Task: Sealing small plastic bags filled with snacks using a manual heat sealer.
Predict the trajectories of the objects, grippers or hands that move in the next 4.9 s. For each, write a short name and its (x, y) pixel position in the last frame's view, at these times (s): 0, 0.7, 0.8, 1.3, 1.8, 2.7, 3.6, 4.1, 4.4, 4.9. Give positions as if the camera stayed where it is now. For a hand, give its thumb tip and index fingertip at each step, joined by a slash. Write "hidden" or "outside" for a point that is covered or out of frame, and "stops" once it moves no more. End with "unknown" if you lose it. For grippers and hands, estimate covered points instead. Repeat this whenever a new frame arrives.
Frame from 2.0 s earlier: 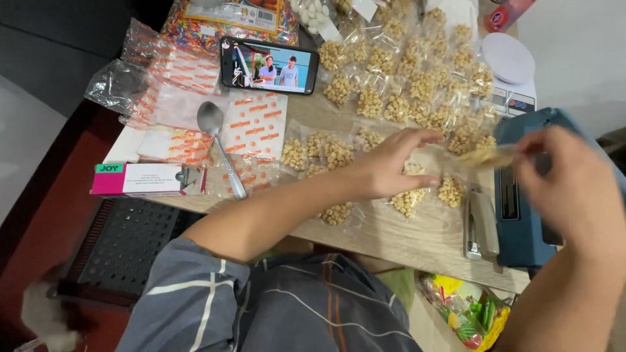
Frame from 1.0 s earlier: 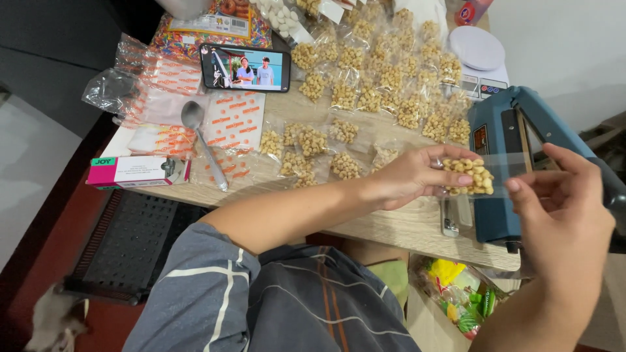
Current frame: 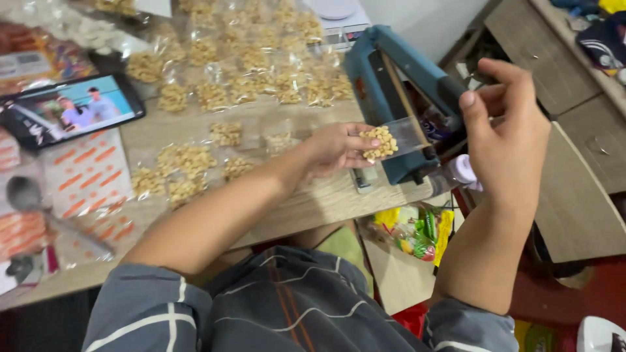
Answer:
blue manual heat sealer: (399, 103) (396, 100) (394, 101) (393, 101) (403, 98) (388, 89) stops
small clear bag of nuts: (380, 143) (393, 113) (392, 113) (392, 112) (392, 115) (280, 147) (232, 161) stops
small clear bag of nuts: (319, 93) (319, 93) (319, 93) (319, 93) (319, 93) (319, 93) (319, 93) (319, 93) (318, 100) (301, 116)
left hand: (379, 144)/(377, 132) (397, 110)/(387, 108) (397, 109)/(387, 107) (395, 108)/(388, 107) (394, 115)/(386, 104) (292, 147)/(294, 131) (261, 142)/(262, 148) (260, 139)/(258, 145) (258, 135)/(258, 140) (260, 123)/(294, 106)
right hand: (469, 94)/(485, 68) (445, 101)/(432, 94) (443, 109)/(429, 98) (445, 118)/(429, 106) (530, 106)/(510, 63) (434, 167)/(427, 155) (319, 57)/(314, 47) (314, 61)/(317, 64) (312, 66)/(323, 68) (322, 82)/(335, 88)

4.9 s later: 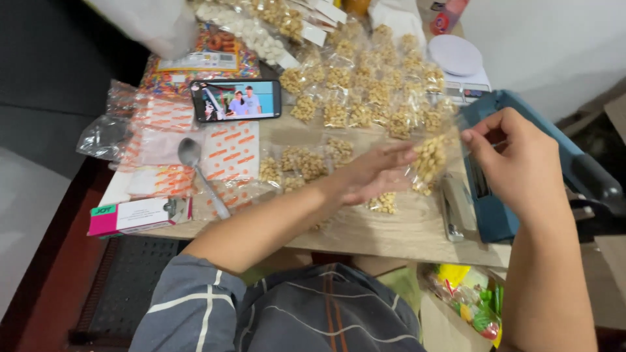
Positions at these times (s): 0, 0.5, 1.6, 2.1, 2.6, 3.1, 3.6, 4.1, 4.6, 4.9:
blue manual heat sealer: (509, 161) (509, 161) (526, 166) (513, 167) stops
small clear bag of nuts: (430, 156) (472, 183) (496, 180) (501, 181) (500, 181) (480, 196) (459, 200) (344, 155) hidden hidden
left hand: (411, 154)/(423, 146) (474, 176)/(477, 170) (514, 177)/(496, 162) (513, 170)/(501, 174) (515, 171)/(503, 173) (481, 193)/(482, 187) (467, 201)/(464, 182) (341, 154)/(341, 140) (344, 155)/(341, 147) (348, 143)/(342, 138)
right hand: (469, 133)/(478, 142) (622, 207)/outside (580, 177)/(569, 168) (568, 190)/(560, 175) (591, 187)/(572, 168) outside (506, 223)/(533, 200) (472, 229)/(470, 218) (397, 96)/(397, 88) (394, 55)/(389, 51)

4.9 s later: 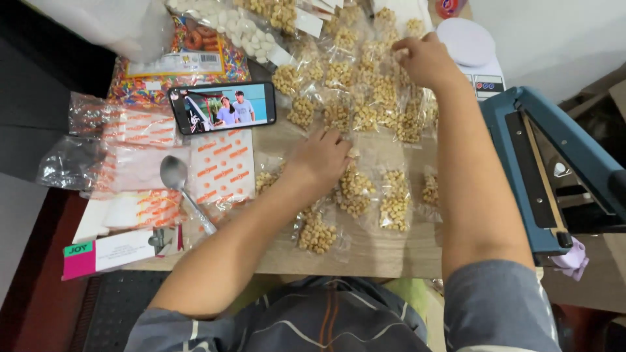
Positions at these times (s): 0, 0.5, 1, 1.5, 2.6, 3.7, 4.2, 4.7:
blue manual heat sealer: (538, 174) (538, 174) (538, 174) (538, 174) (561, 176) (528, 176) (533, 171) (533, 171)
small clear bag of nuts: hidden (384, 79) (429, 165) (484, 181) (533, 188) (525, 195) (518, 205) (440, 211)
left hand: (353, 157)/(345, 148) (357, 150)/(361, 130) (408, 184)/(429, 151) (467, 189)/(476, 169) (537, 187)/(524, 175) (541, 186)/(524, 188) (523, 202)/(518, 191) (432, 205)/(433, 190)
right hand: (402, 52)/(394, 46) (400, 60)/(403, 63) (446, 133)/(488, 94) (547, 173)/(598, 135) outside/(617, 152) (590, 199)/(573, 173) unknown

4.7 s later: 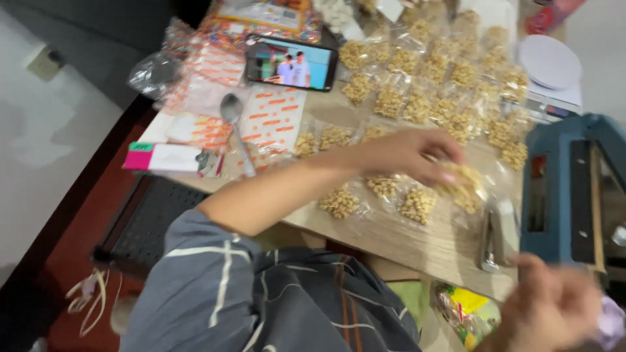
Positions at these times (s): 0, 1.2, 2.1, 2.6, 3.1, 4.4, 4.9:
blue manual heat sealer: (572, 196) (572, 196) (572, 196) (572, 196) (572, 196) (585, 197) (585, 195)
small clear bag of nuts: (462, 186) (441, 171) stops
small clear bag of nuts: hidden hidden (437, 89) (466, 169) (516, 197) (561, 204) (558, 206)
left hand: (455, 178)/(461, 168) (409, 154)/(410, 148) (421, 138)/(426, 123) (445, 164)/(466, 146) (524, 200)/(533, 193) (581, 207)/(577, 208) (575, 197)/(561, 199)
right hand: (533, 260)/(534, 276) (446, 142)/(436, 138) (449, 64)/(452, 68) (519, 149)/(536, 159) outside outside outside

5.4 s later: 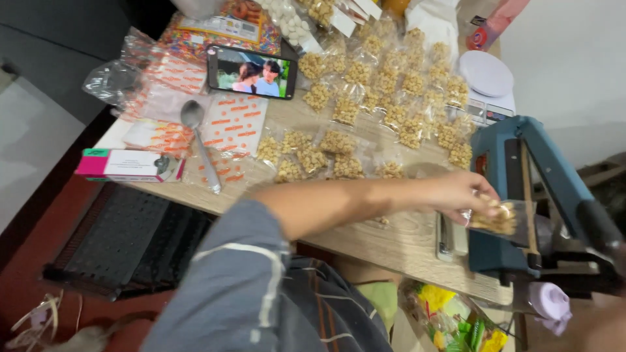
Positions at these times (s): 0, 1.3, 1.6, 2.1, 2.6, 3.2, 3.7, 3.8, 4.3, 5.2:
blue manual heat sealer: (518, 194) (518, 194) (518, 194) (518, 194) (518, 194) (527, 204) (519, 201) (516, 204) (511, 202) (527, 200)
small clear bag of nuts: (494, 217) (413, 227) stops
small clear bag of nuts: hidden hidden hidden (437, 140) (495, 206) (511, 218) (508, 219) (507, 220) (503, 220) (506, 244)
left hand: (496, 213)/(496, 198) (355, 163)/(352, 158) (357, 166)/(352, 160) (368, 139)/(375, 139) (488, 205)/(491, 191) (520, 214)/(507, 201) (514, 215)/(513, 213) (517, 211)/(515, 217) (511, 210)/(508, 215) (502, 241)/(503, 228)
right hand: (596, 254)/(615, 237) (449, 140)/(452, 134) (420, 125)/(427, 113) (462, 122)/(472, 126) (554, 198)/(585, 184) (617, 193)/(603, 200) (572, 230)/(567, 210) (572, 228)/(566, 210) (570, 231)/(559, 211) outside/(593, 289)

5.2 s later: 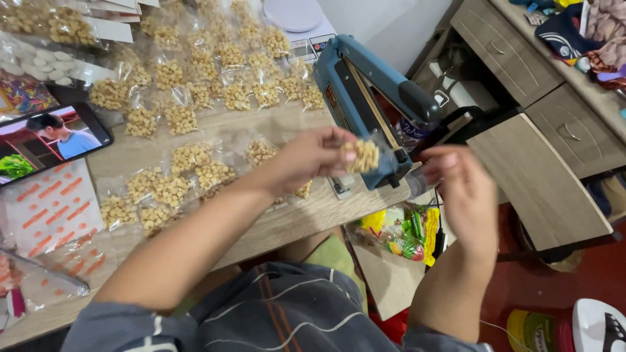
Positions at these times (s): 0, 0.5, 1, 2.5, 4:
small clear bag of nuts: (362, 155) (329, 192) (304, 207) (303, 201) (360, 116)
left hand: (355, 156)/(355, 143) (319, 197)/(316, 173) (292, 215)/(291, 190) (295, 211)/(291, 188) (358, 111)/(353, 113)
right hand: (447, 155)/(426, 153) (367, 180)/(371, 173) (341, 182)/(329, 191) (336, 178)/(331, 176) (445, 81)/(437, 72)

